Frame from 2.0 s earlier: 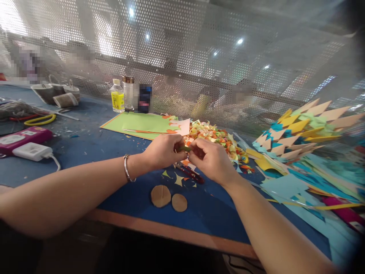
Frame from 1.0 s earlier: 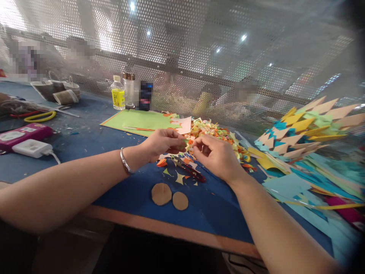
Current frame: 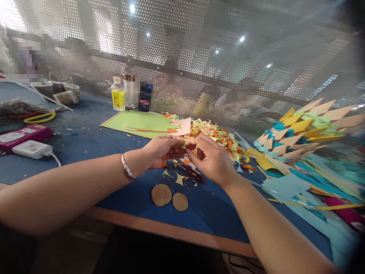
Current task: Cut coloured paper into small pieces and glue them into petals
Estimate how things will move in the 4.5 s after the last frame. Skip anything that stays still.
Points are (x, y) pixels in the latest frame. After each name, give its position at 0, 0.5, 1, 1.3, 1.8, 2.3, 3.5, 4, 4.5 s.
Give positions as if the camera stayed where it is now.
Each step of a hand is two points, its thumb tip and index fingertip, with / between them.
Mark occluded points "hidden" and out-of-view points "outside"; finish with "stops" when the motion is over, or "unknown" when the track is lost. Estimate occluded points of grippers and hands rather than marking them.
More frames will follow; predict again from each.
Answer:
small green paper petal: (184, 145) (188, 141) (189, 140) (189, 140) (189, 140) (189, 144) (194, 143) (188, 147) hidden
small orange paper petal: (163, 165) (163, 165) (163, 165) (163, 165) (163, 165) (163, 165) (165, 160) (181, 147) (186, 147)
left hand: (183, 142)/(184, 143) (187, 141)/(185, 141) (193, 146)/(190, 141) (194, 145)/(190, 142) (190, 145)/(188, 142) (191, 147)/(190, 143) (164, 159)/(163, 159) (178, 152)/(184, 142) (187, 147)/(188, 142)
right hand: (190, 150)/(187, 149) (191, 147)/(192, 147) (192, 146)/(195, 146) (192, 146)/(195, 146) (191, 145)/(194, 145) (191, 147)/(193, 145) (195, 147)/(198, 148) (190, 151)/(192, 152) (191, 151)/(192, 151)

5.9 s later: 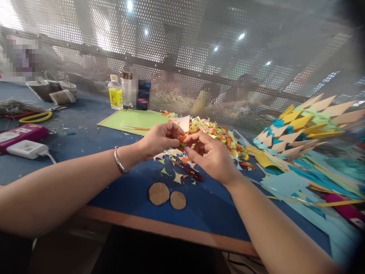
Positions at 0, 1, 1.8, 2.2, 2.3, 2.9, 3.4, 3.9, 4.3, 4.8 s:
blue hot glue gun: hidden hidden hidden hidden hidden hidden (245, 162) (245, 162) (245, 162) (255, 189)
small green paper petal: (182, 145) (187, 142) (190, 143) (187, 139) (187, 140) (183, 142) (186, 145) (182, 136) (182, 144) (181, 141)
small orange paper petal: (182, 139) (185, 138) (188, 137) (185, 136) (184, 137) (185, 136) (192, 135) (189, 125) (189, 132) (186, 130)
left hand: (180, 146)/(183, 136) (185, 143)/(182, 134) (190, 142)/(182, 135) (189, 143)/(181, 135) (189, 142)/(181, 135) (185, 146)/(179, 139) (189, 144)/(187, 141) (184, 136)/(178, 133) (185, 142)/(179, 140) (181, 141)/(177, 139)
right hand: (185, 150)/(186, 145) (191, 145)/(193, 145) (192, 142)/(195, 145) (191, 143)/(193, 145) (190, 144)/(192, 145) (192, 142)/(193, 148) (193, 143)/(191, 143) (215, 149)/(219, 153) (235, 159)/(237, 164) (258, 208)/(265, 213)

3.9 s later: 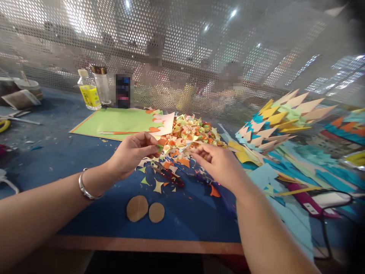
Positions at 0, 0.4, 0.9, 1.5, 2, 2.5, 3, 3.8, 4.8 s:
blue hot glue gun: (217, 187) (217, 187) (228, 199) (241, 207) (246, 197) (210, 184) (204, 187) stops
small green paper petal: (159, 149) (161, 157) (160, 153) (157, 153) (162, 158) (165, 165) (166, 170) stops
small orange paper petal: (161, 143) (163, 149) (161, 146) (160, 145) (163, 151) (167, 160) (169, 164) stops
left hand: (161, 149)/(155, 146) (163, 155)/(157, 152) (159, 153)/(155, 151) (158, 152)/(154, 150) (161, 159)/(156, 156) (161, 166)/(160, 164) (160, 169)/(161, 169) stops
right hand: (194, 157)/(198, 160) (213, 164)/(215, 168) (231, 210)/(237, 211) (247, 213)/(239, 210) (254, 202)/(240, 197) (198, 191)/(196, 196) (190, 192)/(192, 199) (189, 194)/(200, 212) (191, 194)/(193, 200)

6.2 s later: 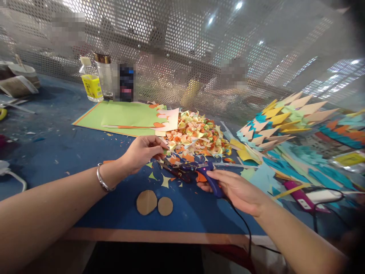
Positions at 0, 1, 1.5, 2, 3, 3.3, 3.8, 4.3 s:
small green paper petal: (165, 152) (170, 154) (172, 156) (175, 157) hidden hidden hidden hidden
small orange paper petal: (168, 149) (173, 156) (171, 153) (174, 155) stops
left hand: (164, 151)/(166, 150) (172, 158)/(168, 151) (173, 157)/(172, 150) (176, 155)/(172, 154) (175, 153)/(172, 149) (178, 158)/(174, 156) (179, 158)/(172, 165) (177, 150)/(171, 155)
right hand: (206, 173)/(203, 175) (184, 162)/(183, 159) (179, 157)/(179, 162) (180, 158)/(180, 162) (181, 158)/(180, 162) (181, 158)/(182, 162) (182, 159)/(183, 165) (180, 160)/(178, 161)

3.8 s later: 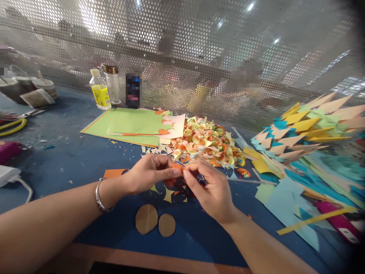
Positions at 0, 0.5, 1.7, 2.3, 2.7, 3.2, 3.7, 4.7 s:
small orange paper petal: (177, 167) (179, 168) (179, 169) (180, 171) (180, 171) (181, 174) (180, 175) (176, 175)
left hand: (183, 172)/(174, 178) (180, 162)/(174, 167) (183, 169)/(178, 172) (183, 175)/(179, 173) (182, 178)/(177, 173) (180, 181)/(178, 174) (179, 183)/(180, 176) (175, 179)/(177, 176)
right hand: (187, 172)/(187, 179) (184, 174)/(182, 174) (185, 174)/(184, 176) (186, 175)/(183, 175) (186, 174)/(184, 176) (187, 175)/(184, 177) (188, 175)/(185, 177) (186, 177)/(184, 181)

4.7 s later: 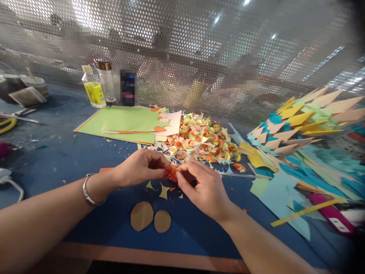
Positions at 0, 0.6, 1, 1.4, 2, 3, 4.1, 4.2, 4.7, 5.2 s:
blue hot glue gun: hidden (199, 175) (203, 178) (231, 179) (219, 173) (203, 176) (202, 176) (202, 176) (208, 177) (198, 179)
small orange paper petal: (171, 172) (164, 156) (163, 154) (162, 155) (164, 160) (166, 173) (165, 176) (166, 176) (167, 169) (167, 165)
left hand: (170, 176)/(172, 173) (160, 157)/(161, 157) (161, 154)/(157, 151) (162, 154)/(155, 153) (165, 159)/(157, 161) (161, 172)/(160, 174) (159, 175)/(159, 175) (159, 175)/(159, 175) (165, 168)/(163, 166) (166, 160)/(161, 162)
right hand: (180, 173)/(179, 177) (202, 181)/(207, 183) (206, 190)/(210, 186) (233, 182)/(225, 186) (211, 172)/(215, 184) (195, 185)/(193, 188) (196, 184)/(192, 183) (197, 184)/(193, 185) (199, 178)/(209, 197) (201, 181)/(208, 195)

